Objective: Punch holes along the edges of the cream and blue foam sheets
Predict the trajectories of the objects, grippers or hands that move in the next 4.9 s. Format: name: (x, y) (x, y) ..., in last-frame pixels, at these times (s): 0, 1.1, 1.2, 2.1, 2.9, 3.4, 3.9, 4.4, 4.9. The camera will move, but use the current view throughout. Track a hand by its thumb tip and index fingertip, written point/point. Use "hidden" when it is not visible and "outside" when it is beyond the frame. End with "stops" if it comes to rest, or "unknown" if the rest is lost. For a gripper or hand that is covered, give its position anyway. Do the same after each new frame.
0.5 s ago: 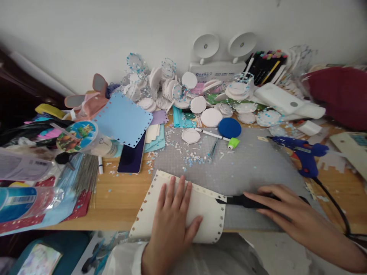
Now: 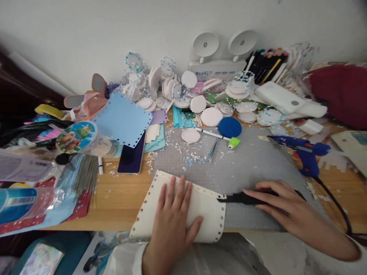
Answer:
cream foam sheet with punched edges: (183, 211) (188, 218) (188, 217) (200, 219) (196, 223) (198, 219) stops
black utility knife: (261, 198) (244, 202) (244, 200) (249, 203) (249, 205) (250, 205) (248, 204) (237, 199) (228, 192)
narrow cream foam strip with holes: hidden (204, 197) (204, 196) (214, 202) (215, 208) (216, 207) (213, 204) stops
left hand: (199, 216)/(193, 184) (201, 222)/(195, 188) (200, 220)/(192, 184) (200, 225)/(199, 195) (173, 190)/(178, 187) (160, 196)/(160, 180) (198, 223)/(200, 196) (191, 222)/(196, 197) (190, 222)/(196, 197)
right hand: (257, 205)/(244, 191) (244, 209)/(229, 195) (244, 209)/(230, 194) (248, 211)/(233, 197) (251, 212)/(235, 200) (251, 212)/(235, 199) (249, 211)/(233, 197) (240, 205)/(222, 195) (228, 197)/(212, 188)

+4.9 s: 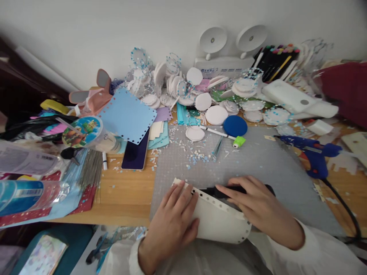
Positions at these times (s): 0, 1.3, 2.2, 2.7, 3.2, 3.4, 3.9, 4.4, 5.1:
cream foam sheet with punched edges: (201, 215) (200, 219) (203, 216) (201, 214) (205, 213) (201, 212) (194, 205) (192, 201) (194, 200)
black utility knife: (233, 191) (210, 182) (283, 178) stops
small green hole punch: (239, 141) (239, 141) (239, 141) (239, 141) (239, 141) (239, 141) (238, 139) (209, 150) (219, 151)
narrow cream foam strip with holes: (216, 202) (217, 215) (170, 184) (147, 169) hidden hidden hidden hidden hidden
left hand: (193, 219)/(199, 195) (193, 222)/(190, 191) (184, 210)/(186, 212) (125, 196)/(128, 195) unknown
right hand: (232, 196)/(215, 186) (211, 186)/(196, 178) (252, 203)/(247, 191) (237, 211)/(239, 217) (237, 197)/(236, 204) (239, 185)/(237, 188) (231, 141)/(236, 136) (209, 149)/(202, 147) (219, 152)/(211, 151)

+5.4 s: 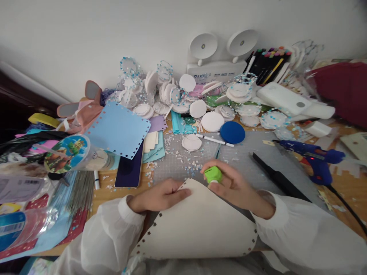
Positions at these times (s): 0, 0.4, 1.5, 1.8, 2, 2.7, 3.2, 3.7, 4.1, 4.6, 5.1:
small green hole punch: (213, 175) (204, 182) (198, 189) (196, 186) (196, 186) (199, 188) (195, 190) (193, 190) (195, 189) (197, 186) (197, 186)
left hand: (192, 192)/(181, 205) (193, 193)/(182, 204) (195, 196)/(178, 204) (195, 196)/(179, 204) (196, 196)/(179, 204) (196, 201)/(183, 204) (199, 207)/(185, 196) (197, 206)/(181, 196) (185, 195)/(175, 199) (182, 195)/(173, 200) (182, 194)/(175, 200)
right hand: (207, 183)/(204, 173) (199, 193)/(196, 178) (194, 206)/(190, 186) (194, 199)/(188, 183) (195, 201)/(188, 181) (195, 199)/(191, 188) (189, 201)/(190, 192) (188, 201)/(188, 192) (190, 199)/(188, 187) (192, 199)/(190, 184) (193, 199)/(190, 183)

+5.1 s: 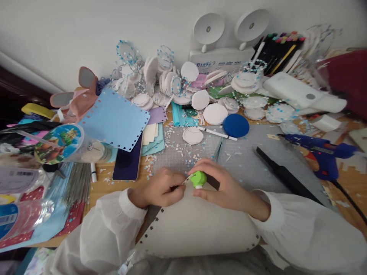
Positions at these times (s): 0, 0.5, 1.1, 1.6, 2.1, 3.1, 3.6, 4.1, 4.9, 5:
small green hole punch: (198, 180) (194, 187) (194, 191) (195, 192) (194, 191) (192, 185) (198, 177) (201, 175) stops
left hand: (182, 187)/(174, 193) (193, 197)/(190, 190) (198, 204)/(195, 187) (200, 201)/(191, 188) (201, 200)/(189, 189) (199, 200)/(189, 185) (191, 176)/(183, 188) (186, 173)/(178, 185) stops
right hand: (193, 193)/(190, 176) (190, 196)/(194, 186) (200, 188)/(200, 188) (197, 192)/(198, 189) (197, 191)/(198, 192) (202, 194)/(193, 177) (197, 187)/(193, 172) (201, 182)/(197, 171) (199, 189)/(194, 171) (199, 190)/(194, 172)

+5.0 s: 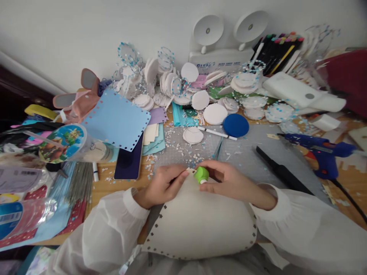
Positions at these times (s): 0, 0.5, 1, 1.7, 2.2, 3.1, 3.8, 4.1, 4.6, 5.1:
small green hole punch: (201, 175) (202, 177) (196, 185) (196, 184) (201, 179) (199, 181) (207, 159) (211, 157) (204, 172) (201, 175)
left hand: (187, 174)/(181, 184) (191, 179)/(185, 183) (200, 203)/(186, 190) (199, 199)/(183, 190) (189, 175)/(181, 187) (200, 197)/(192, 183) (190, 176)/(182, 184) (191, 176)/(182, 184) (190, 170)/(187, 177) (188, 177)/(192, 179)
right hand: (199, 188)/(194, 170) (198, 187)/(197, 179) (196, 192)/(193, 188) (192, 193)/(191, 186) (196, 192)/(196, 179) (196, 190)/(196, 185) (209, 158)/(197, 157) (215, 153)/(200, 155) (200, 182)/(195, 169) (197, 187)/(193, 170)

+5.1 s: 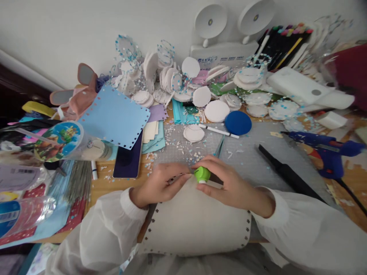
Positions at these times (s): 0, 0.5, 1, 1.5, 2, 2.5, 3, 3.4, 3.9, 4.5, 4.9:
cream foam sheet with punched edges: (197, 215) (196, 217) (195, 216) (195, 219) stops
small green hole punch: (202, 175) (200, 179) (199, 178) (200, 179) (196, 183) (196, 183) (197, 182) (199, 179) (199, 174) (198, 173) (196, 178)
left hand: (189, 177)/(192, 179) (188, 178)/(192, 180) (189, 177)/(192, 176) (193, 178)/(192, 172) (202, 201)/(192, 186) (201, 202)/(191, 190) (203, 200)/(194, 184) (193, 177)/(194, 178) (191, 171)/(186, 181) (191, 170)/(188, 178) (197, 186)/(197, 174)
right hand: (198, 187)/(193, 169) (196, 192)/(192, 174) (194, 189)/(196, 177) (195, 187)/(197, 180) (194, 188)/(195, 183) (194, 190)/(194, 185) (194, 189)/(193, 181) (193, 187)/(194, 178) (194, 184)/(196, 175) (196, 180)/(198, 168) (210, 169)/(205, 163)

